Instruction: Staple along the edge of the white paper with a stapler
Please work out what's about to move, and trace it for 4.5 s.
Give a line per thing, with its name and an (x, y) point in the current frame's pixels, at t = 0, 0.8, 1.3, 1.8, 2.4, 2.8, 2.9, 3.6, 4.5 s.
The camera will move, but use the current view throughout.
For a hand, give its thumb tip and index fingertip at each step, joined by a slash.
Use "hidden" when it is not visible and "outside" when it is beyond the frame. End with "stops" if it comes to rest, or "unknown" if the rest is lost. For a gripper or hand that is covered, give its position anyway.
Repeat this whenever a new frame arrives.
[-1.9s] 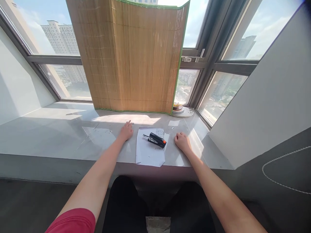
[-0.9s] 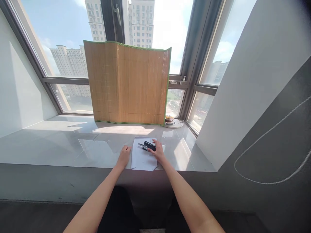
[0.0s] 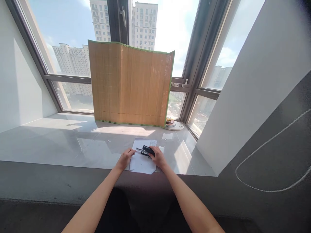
black stapler with orange button: (148, 151) (148, 152) (148, 152) (148, 152) (149, 153) (150, 153) (150, 153) (168, 156) (165, 157)
left hand: (133, 154)/(137, 153) (134, 153)/(136, 153) (140, 151)/(140, 151) (141, 152)/(142, 151) (135, 152)/(137, 153) (143, 153)/(145, 146) (144, 152)/(147, 146) (152, 168)/(157, 164) (156, 170)/(163, 163)
right hand: (150, 154)/(148, 149) (150, 154)/(148, 149) (150, 155)/(148, 149) (150, 155)/(148, 149) (151, 155)/(149, 150) (152, 154)/(150, 149) (152, 154)/(150, 150) (171, 156)/(168, 151) (169, 159)/(161, 152)

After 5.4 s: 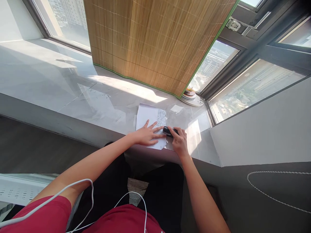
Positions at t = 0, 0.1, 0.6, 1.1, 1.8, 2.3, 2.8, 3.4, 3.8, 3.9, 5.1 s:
black stapler with orange button: (170, 131) (170, 131) (171, 131) (174, 129) (174, 129) (174, 128) (174, 129) (174, 128) (174, 128) (174, 128) (171, 123)
left hand: (158, 143)/(166, 138) (158, 142)/(166, 138) (158, 142)/(166, 138) (157, 142)/(163, 132) (157, 141)/(163, 133) (157, 141)/(162, 133) (158, 139)/(160, 133) (158, 140)/(161, 132) (158, 140)/(160, 133) (159, 139)/(160, 132) (113, 110)/(113, 106)
right hand: (176, 136)/(168, 127) (176, 136)/(168, 127) (177, 136)/(169, 127) (181, 132)/(178, 124) (181, 133)/(178, 124) (181, 133)/(178, 124) (181, 133)/(178, 124) (181, 133)/(178, 124) (181, 133)/(178, 124) (180, 132)/(179, 124) (171, 126)/(173, 124)

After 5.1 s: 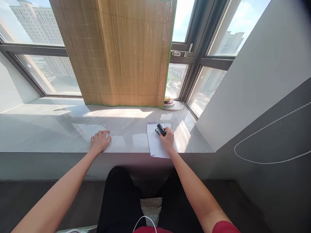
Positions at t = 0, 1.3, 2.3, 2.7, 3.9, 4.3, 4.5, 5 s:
black stapler with orange button: (161, 130) (126, 132) (126, 132) (146, 130) (147, 134) (147, 136) (147, 134) (145, 134)
left hand: (110, 136)/(109, 133) (104, 134)/(106, 133) (138, 142)/(140, 136) (138, 141)/(138, 136) (138, 142)/(135, 130) (138, 142)/(136, 133) (138, 142)/(136, 131) (133, 128)/(137, 129)
right hand: (161, 133)/(163, 131) (121, 123)/(121, 119) (149, 119)/(148, 118) (148, 135)/(147, 133) (154, 130)/(153, 131) (147, 137)/(148, 134) (147, 137)/(147, 133) (147, 138)/(141, 138)

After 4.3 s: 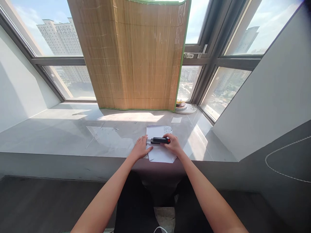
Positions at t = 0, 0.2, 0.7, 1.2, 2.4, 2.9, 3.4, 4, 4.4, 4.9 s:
left hand: (151, 146)/(149, 137) (152, 147)/(148, 135) (146, 132)/(150, 133) (147, 133)/(149, 133) (161, 138)/(158, 138) (142, 138)/(141, 136) (141, 139)/(141, 137) (136, 126)/(136, 121) (137, 129)/(140, 129) (144, 135)/(147, 134)
right hand: (161, 142)/(161, 138) (161, 141)/(161, 137) (161, 143)/(155, 142) (162, 143)/(155, 142) (163, 140)/(158, 139) (186, 127)/(185, 128) (187, 127)/(184, 126) (186, 132)/(185, 130) (186, 131)/(184, 131) (164, 137)/(165, 133)

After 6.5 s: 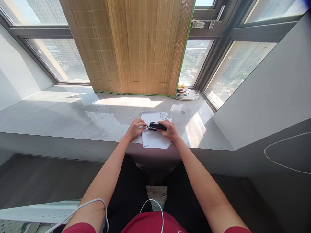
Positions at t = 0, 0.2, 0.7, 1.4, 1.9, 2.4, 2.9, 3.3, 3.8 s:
black stapler with orange button: (157, 126) (157, 126) (162, 124) (176, 127) (179, 129) (175, 128) (175, 128) (175, 129) (181, 125)
left hand: (146, 126)/(148, 126) (146, 126)/(149, 124) (146, 125)/(147, 122) (151, 132)/(152, 128) (160, 139)/(167, 134) (165, 141)/(172, 134) (166, 141)/(172, 134) (166, 142)/(172, 135) (165, 142)/(170, 131)
right hand: (159, 129)/(157, 124) (159, 129)/(157, 124) (162, 126)/(162, 121) (176, 129)/(177, 123) (179, 130)/(177, 125) (179, 130)/(172, 123) (179, 130)/(171, 124) (178, 132)/(170, 126) (184, 126)/(184, 119)

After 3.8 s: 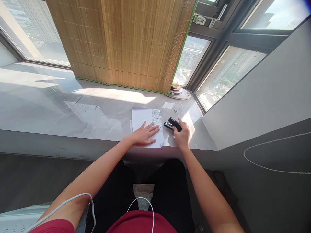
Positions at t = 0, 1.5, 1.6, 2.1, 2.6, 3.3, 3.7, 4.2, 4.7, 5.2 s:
black stapler with orange button: (173, 125) (172, 124) (172, 124) (172, 124) (172, 124) (172, 124) (148, 120) (147, 121) (148, 121) (138, 119)
left hand: (156, 141)/(162, 131) (105, 121)/(105, 116) (105, 121)/(106, 116) (98, 117)/(102, 115) (99, 118)/(102, 117) (137, 129)/(138, 123) (135, 128)/(135, 127) (133, 128)/(135, 118) (135, 128)/(132, 116) (121, 116)/(123, 113)
right hand: (175, 126)/(176, 119) (170, 114)/(172, 109) (164, 114)/(167, 108) (124, 107)/(126, 101) (137, 109)/(141, 102) (153, 105)/(152, 106) (151, 123)/(150, 120) (158, 117)/(152, 116) (159, 116)/(153, 115) (142, 121)/(139, 118)

